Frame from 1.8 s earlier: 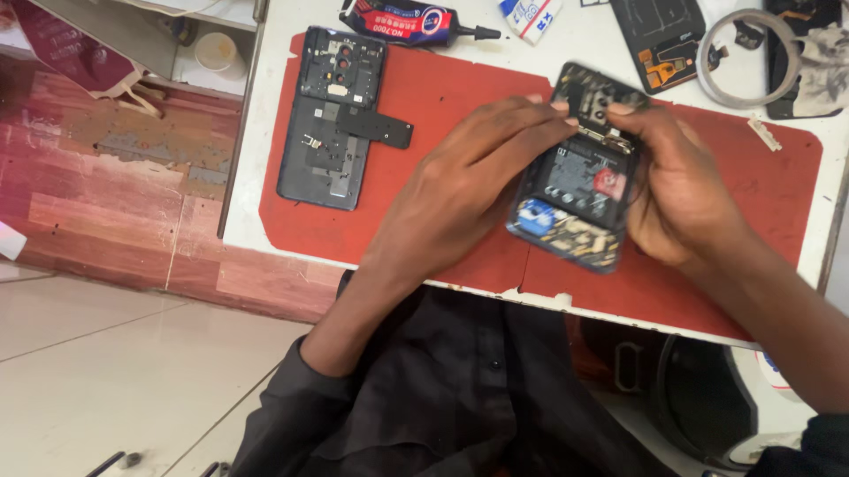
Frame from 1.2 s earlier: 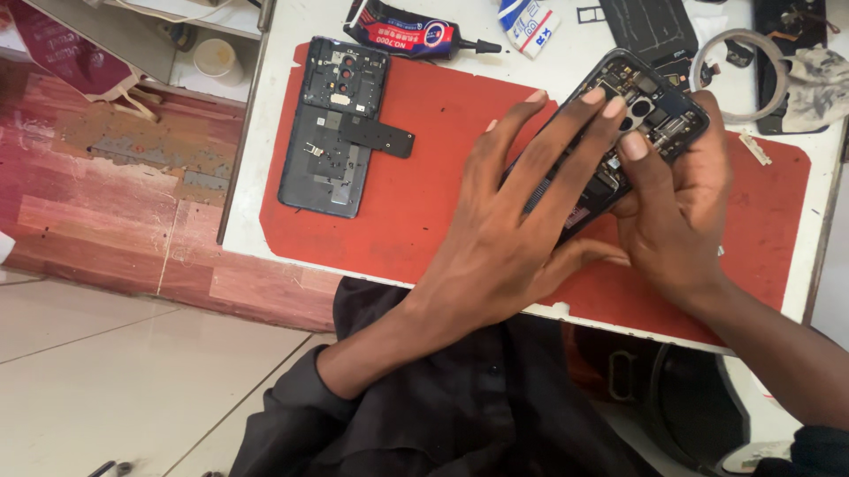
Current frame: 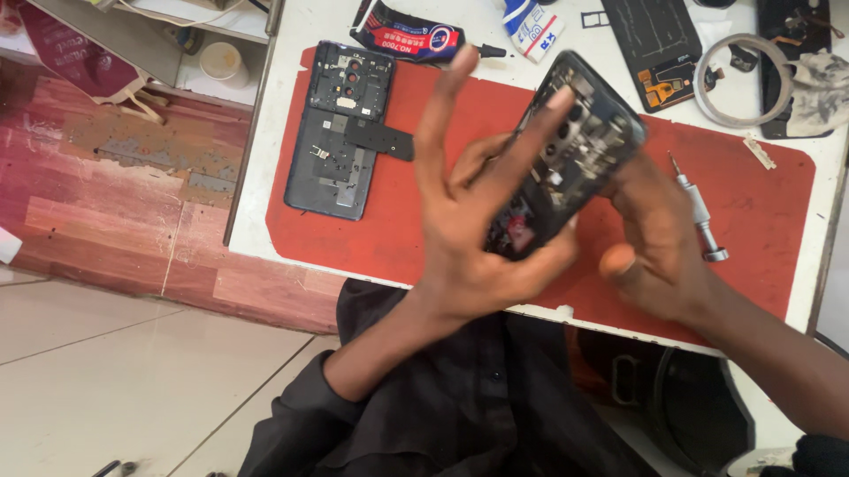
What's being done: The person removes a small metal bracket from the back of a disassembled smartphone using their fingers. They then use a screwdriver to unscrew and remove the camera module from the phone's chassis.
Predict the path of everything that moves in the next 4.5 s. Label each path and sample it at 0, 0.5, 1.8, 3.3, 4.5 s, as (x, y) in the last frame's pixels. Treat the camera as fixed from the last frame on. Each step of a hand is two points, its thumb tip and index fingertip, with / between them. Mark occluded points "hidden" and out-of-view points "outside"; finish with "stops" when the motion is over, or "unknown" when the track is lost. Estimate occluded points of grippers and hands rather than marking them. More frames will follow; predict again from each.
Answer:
opened smartphone with exposed circuit board and battery: (562, 162) (528, 176) (546, 156) (549, 180) (558, 171)
left hand: (569, 212)/(548, 104) (439, 170)/(536, 155) (508, 173)/(450, 75) (505, 175)/(503, 84) (518, 187)/(509, 87)
right hand: (613, 267)/(578, 147) (616, 204)/(664, 99) (588, 162)/(588, 111) (575, 168)/(583, 104) (539, 179)/(576, 88)

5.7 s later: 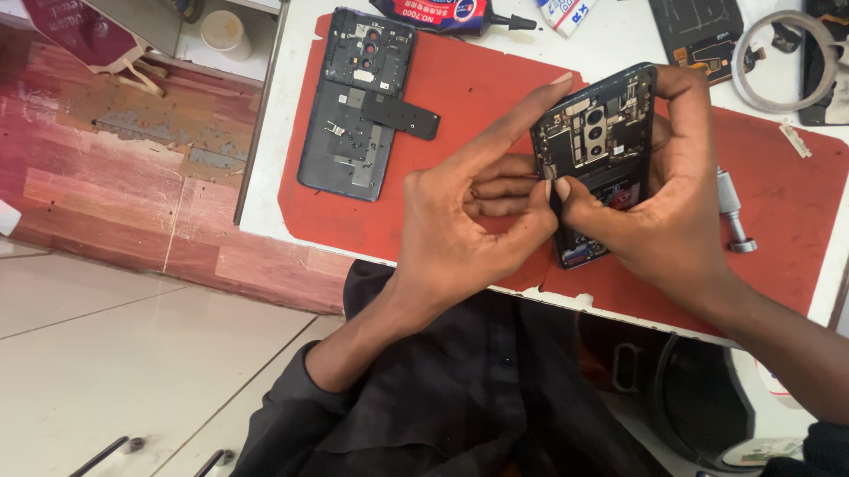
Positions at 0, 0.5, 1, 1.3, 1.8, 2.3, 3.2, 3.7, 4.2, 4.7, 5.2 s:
opened smartphone with exposed circuit board and battery: (597, 164) (599, 167) (594, 164) (597, 164) (588, 167) (580, 169) stops
left hand: (553, 188)/(549, 89) (553, 191)/(552, 99) (550, 193)/(542, 84) (550, 188)/(543, 89) (537, 182)/(541, 78) (538, 168)/(536, 75) stops
right hand: (566, 180)/(626, 91) (567, 183)/(625, 100) (560, 180)/(616, 85) (560, 179)/(621, 91) (562, 174)/(598, 96) (560, 175)/(591, 81) (562, 179)/(599, 68) (560, 178)/(597, 66) (558, 178)/(594, 64) (561, 176)/(594, 71) (561, 175)/(594, 73)

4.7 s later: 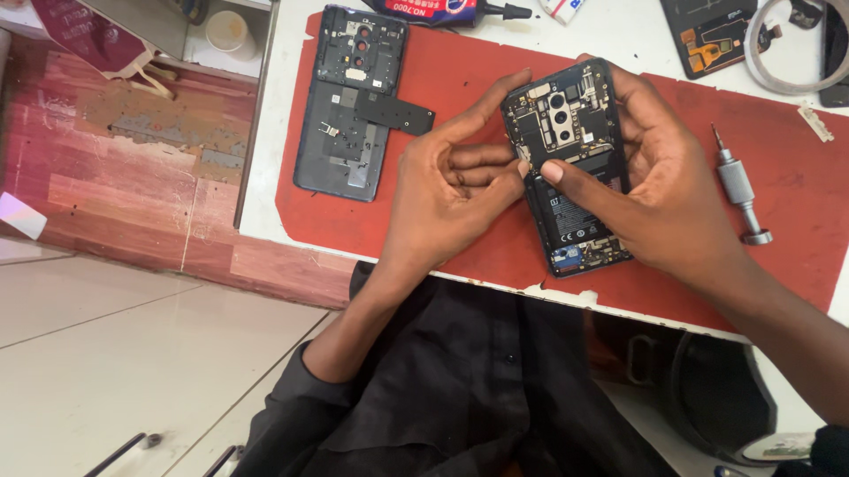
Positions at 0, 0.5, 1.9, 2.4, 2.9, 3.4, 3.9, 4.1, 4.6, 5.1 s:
left hand: (521, 170)/(521, 73) (524, 169)/(520, 71) (527, 176)/(519, 73) (526, 179)/(523, 78) (530, 184)/(517, 80) (526, 186)/(516, 80) stops
right hand: (551, 172)/(582, 63) (550, 171)/(582, 66) (542, 173)/(577, 77) (547, 175)/(572, 87) (546, 175)/(565, 87) (544, 176)/(562, 87) (543, 181)/(564, 99) (540, 180)/(560, 95) (546, 183)/(562, 109) (547, 183)/(561, 115)

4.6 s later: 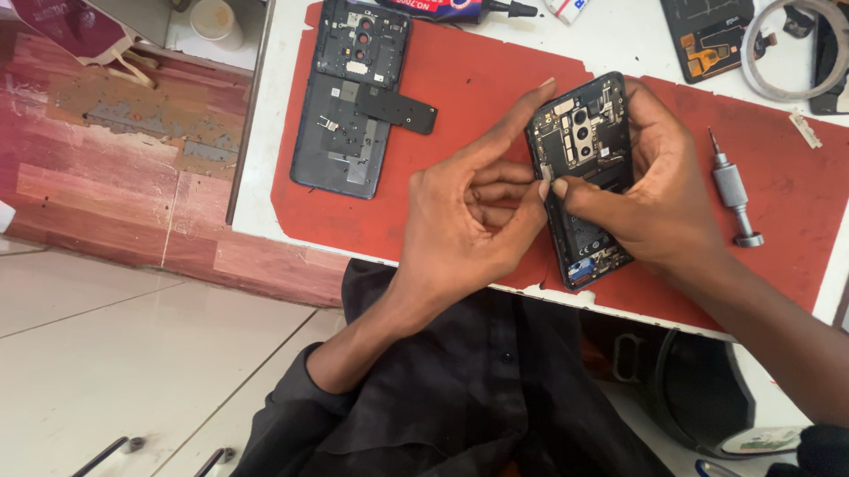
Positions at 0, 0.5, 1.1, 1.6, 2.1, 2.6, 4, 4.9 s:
left hand: (544, 193)/(536, 82) (536, 193)/(536, 85) (539, 194)/(534, 86) (543, 196)/(535, 87) (539, 187)/(530, 86) (537, 194)/(527, 87) (549, 209)/(526, 105) (550, 210)/(526, 102)
right hand: (557, 185)/(574, 110) (558, 185)/(573, 116) (555, 183)/(563, 105) (543, 181)/(556, 103) (558, 181)/(564, 100) (556, 180)/(560, 101) (552, 192)/(559, 84) (554, 193)/(559, 84)

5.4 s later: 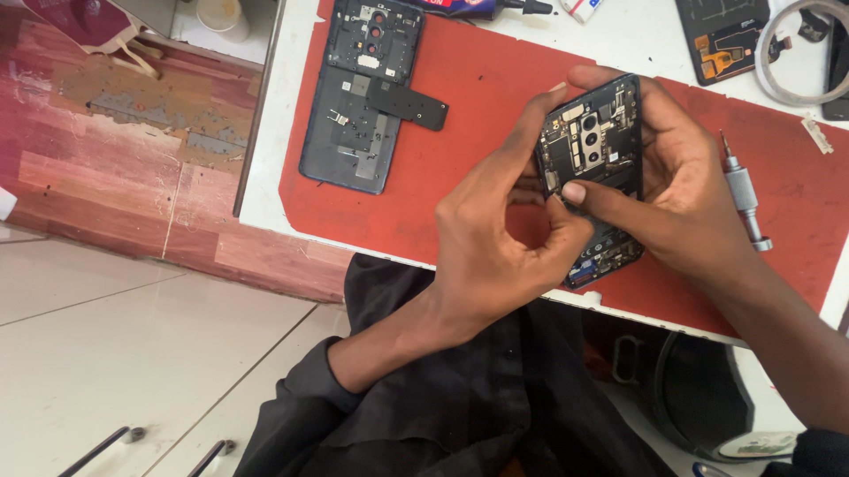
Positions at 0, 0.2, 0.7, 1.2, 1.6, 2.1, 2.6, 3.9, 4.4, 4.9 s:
left hand: (564, 202)/(543, 100) (561, 200)/(542, 92) (544, 203)/(539, 88) (549, 198)/(540, 91) (541, 197)/(536, 90) (539, 191)/(543, 143) (505, 202)/(542, 162) (553, 185)/(536, 92) (550, 191)/(536, 97) (551, 192)/(535, 96)
right hand: (567, 190)/(577, 75) (568, 193)/(585, 78) (564, 190)/(584, 76) (559, 192)/(577, 73) (562, 187)/(581, 74) (566, 182)/(585, 73) (570, 176)/(586, 77) (561, 188)/(599, 71) stops

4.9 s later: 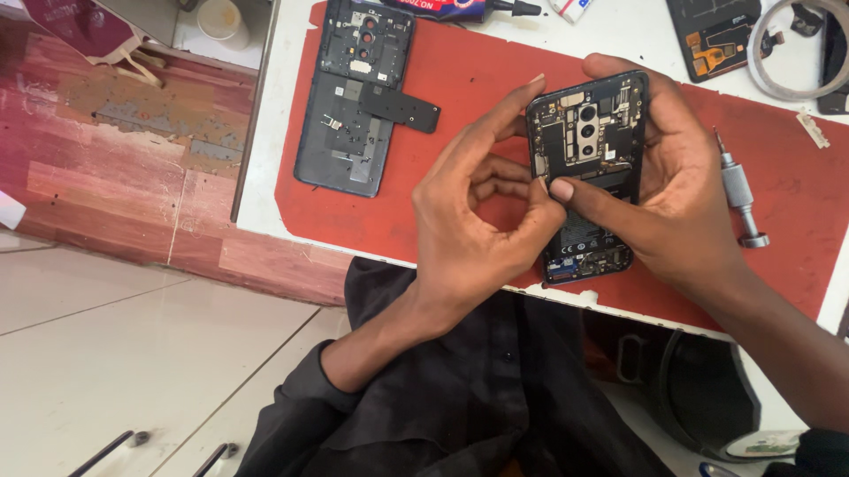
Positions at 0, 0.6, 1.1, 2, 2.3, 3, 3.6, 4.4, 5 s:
opened smartphone with exposed circuit board and battery: (588, 176) (587, 175) (583, 175) (584, 176) (594, 180) (614, 191) stops
left hand: (544, 191)/(525, 96) (549, 193)/(529, 91) (537, 196)/(518, 96) (535, 195)/(519, 102) (547, 203)/(537, 106) (573, 208)/(573, 128) (571, 209)/(571, 127) (572, 204)/(571, 122) (572, 207)/(571, 118)
right hand: (556, 187)/(589, 66) (558, 190)/(590, 64) (555, 192)/(584, 68) (558, 191)/(589, 67) (566, 190)/(598, 63) (580, 207)/(624, 83) (580, 205)/(620, 85) (579, 202)/(624, 83) (578, 208)/(630, 98)

